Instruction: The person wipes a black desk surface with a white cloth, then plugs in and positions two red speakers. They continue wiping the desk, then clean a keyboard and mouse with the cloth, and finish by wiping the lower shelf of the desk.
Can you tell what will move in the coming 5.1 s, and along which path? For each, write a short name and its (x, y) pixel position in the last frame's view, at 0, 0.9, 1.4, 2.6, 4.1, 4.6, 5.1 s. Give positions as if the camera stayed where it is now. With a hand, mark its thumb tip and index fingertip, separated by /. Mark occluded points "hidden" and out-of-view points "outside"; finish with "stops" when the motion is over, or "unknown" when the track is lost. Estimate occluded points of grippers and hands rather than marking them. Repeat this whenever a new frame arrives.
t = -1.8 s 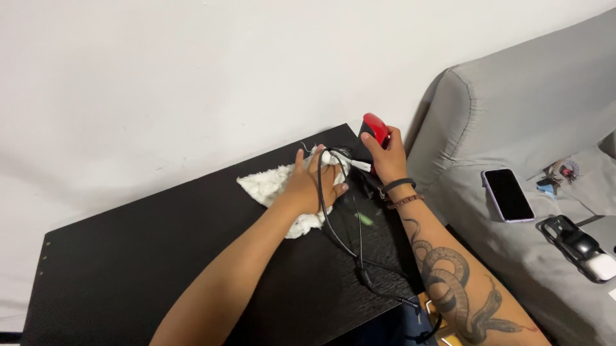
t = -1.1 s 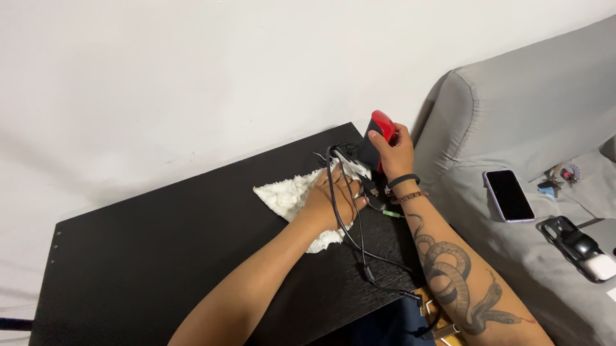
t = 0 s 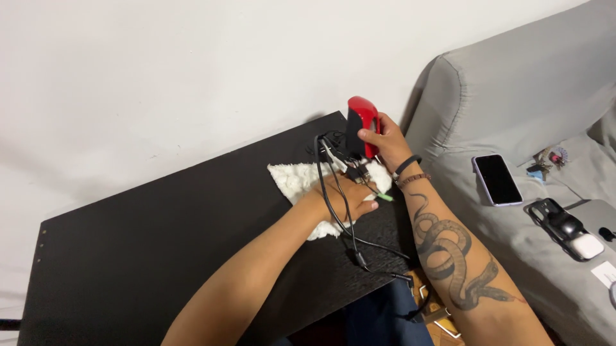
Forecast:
white cloth: (318, 190) (282, 272) (269, 298) (260, 210) (244, 344) (315, 287) (364, 232)
red speaker: (362, 126) (358, 138) (357, 138) (359, 153) stops
left hand: (375, 204)/(377, 190) (336, 277)/(327, 257) (312, 314)/(333, 296) (309, 197)/(305, 178) outside/(298, 342) (338, 287)/(361, 264) (415, 239)/(418, 208)
right hand: (356, 133)/(366, 116) (348, 154)/(356, 125) (347, 155)/(356, 124) (425, 208)/(405, 195) (423, 222)/(406, 206) (432, 213)/(405, 202) (455, 203)/(424, 188)

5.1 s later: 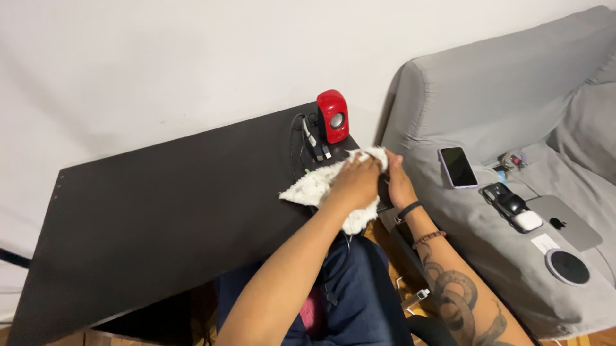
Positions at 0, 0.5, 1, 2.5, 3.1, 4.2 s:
white cloth: (335, 187) (345, 208) (343, 217) (201, 234) (242, 219) (242, 219)
left hand: (373, 186)/(377, 165) (384, 215)/(398, 192) (353, 208)/(365, 188) (250, 177)/(248, 162) (270, 113)/(266, 118) (277, 114)/(272, 121)
right hand: (401, 152)/(383, 149) (431, 163)/(384, 155) (386, 160)/(374, 170) (330, 106)/(329, 111) (338, 109)/(337, 112) (337, 116)/(322, 102)

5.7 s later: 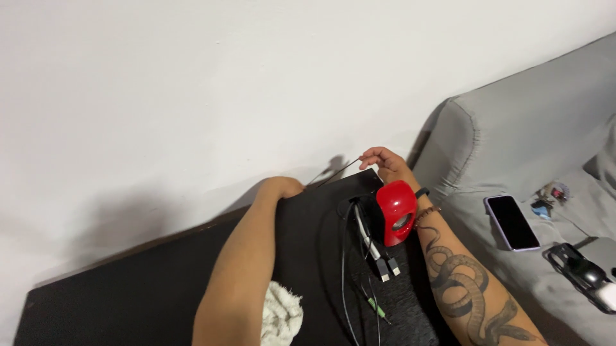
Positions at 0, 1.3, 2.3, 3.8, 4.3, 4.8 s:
thin black speaker cable: (342, 168) (312, 157) (282, 160) (276, 106) (299, 143) (292, 164)
left hand: (309, 201)/(307, 198) (266, 166)/(273, 169) (269, 172)/(275, 174) (233, 145)/(243, 151) (244, 138)/(257, 140) (260, 143)/(267, 134)
right hand: (381, 172)/(362, 154) (380, 153)/(373, 144) (276, 166)/(276, 166) (264, 169)/(264, 167) (258, 192)/(259, 188) (263, 179)/(259, 186)

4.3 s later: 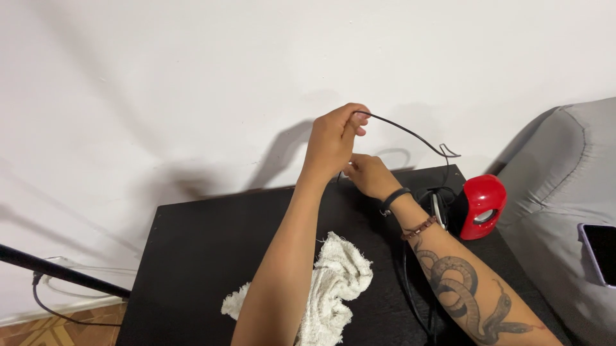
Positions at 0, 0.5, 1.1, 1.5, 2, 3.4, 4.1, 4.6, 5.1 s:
red speaker: hidden hidden hidden (332, 178) (343, 172) (352, 167) (351, 163) (354, 162) (333, 163)
thin black speaker cable: (399, 127) (389, 146) (402, 123) (411, 123) (434, 125) (452, 115) (458, 111) (475, 105) (476, 112)
left hand: (358, 113)/(368, 116) (373, 119)/(380, 112) (344, 145)/(343, 130) (338, 148)/(337, 137) (334, 152)/(332, 141) (332, 173)/(322, 182) (336, 175)/(329, 161) (347, 182)/(335, 147) (326, 144)/(322, 133)
right hand: (344, 168)/(345, 166) (353, 157)/(346, 163) (363, 134)/(350, 140) (369, 131)/(354, 134) (382, 125)/(369, 124) (391, 113)/(377, 113) (392, 106)/(376, 108) (397, 99)/(381, 98) (431, 86)/(414, 85)

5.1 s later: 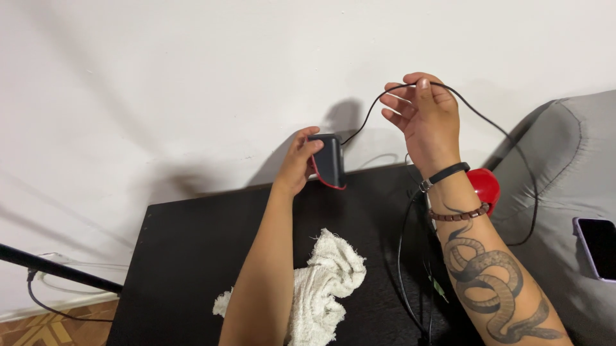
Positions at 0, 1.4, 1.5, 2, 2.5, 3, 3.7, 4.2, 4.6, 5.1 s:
red speaker: (327, 161) (359, 148) (366, 148) (367, 172) (370, 161) (361, 143) (362, 133) (328, 119) (304, 114) (238, 86)
thin black speaker cable: (472, 109) (471, 144) (465, 147) (451, 163) hidden hidden hidden (460, 89) (442, 52) (378, 62)
left hand: (320, 141)/(316, 130) (327, 105)/(342, 108) (332, 113)/(346, 114) (347, 144)/(354, 135) (361, 198)/(369, 125) (360, 181)/(355, 120) (365, 172)/(358, 111) (340, 154)/(324, 100) (322, 144)/(300, 99) (271, 96)/(230, 75)
right hand: (426, 82)/(408, 81) (361, 115)/(345, 126) (367, 110)/(354, 129) (352, 134)/(346, 151) (359, 135)/(350, 155) (362, 131)/(349, 158) (373, 104)/(347, 129) (416, 76)/(408, 73) (495, 54)/(460, 63) (429, 80)/(412, 78)

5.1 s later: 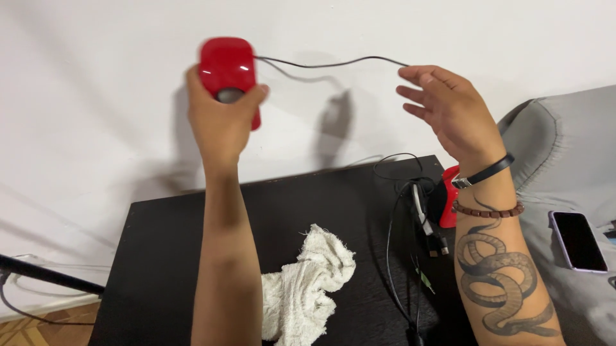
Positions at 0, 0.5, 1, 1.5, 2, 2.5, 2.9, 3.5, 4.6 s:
red speaker: (229, 79) (134, 76) (83, 83) (77, 161) (88, 199) (111, 199) (127, 200) (123, 208) (128, 216)
thin black speaker cable: (371, 58) (279, 136) (259, 153) (182, 180) hidden hidden hidden hidden hidden
left hand: (264, 89)/(220, 67) (175, 67)/(106, 68) (127, 73)/(54, 74) (108, 151)/(52, 152) (108, 184)/(70, 199) (130, 188)/(100, 195) (149, 183)/(115, 181) (144, 205)/(111, 188) (133, 196)/(117, 208)
right hand: (421, 76)/(403, 75) (336, 187)/(321, 184) (313, 205)/(312, 182) (307, 195)/(309, 175) (307, 196)/(309, 176) unknown

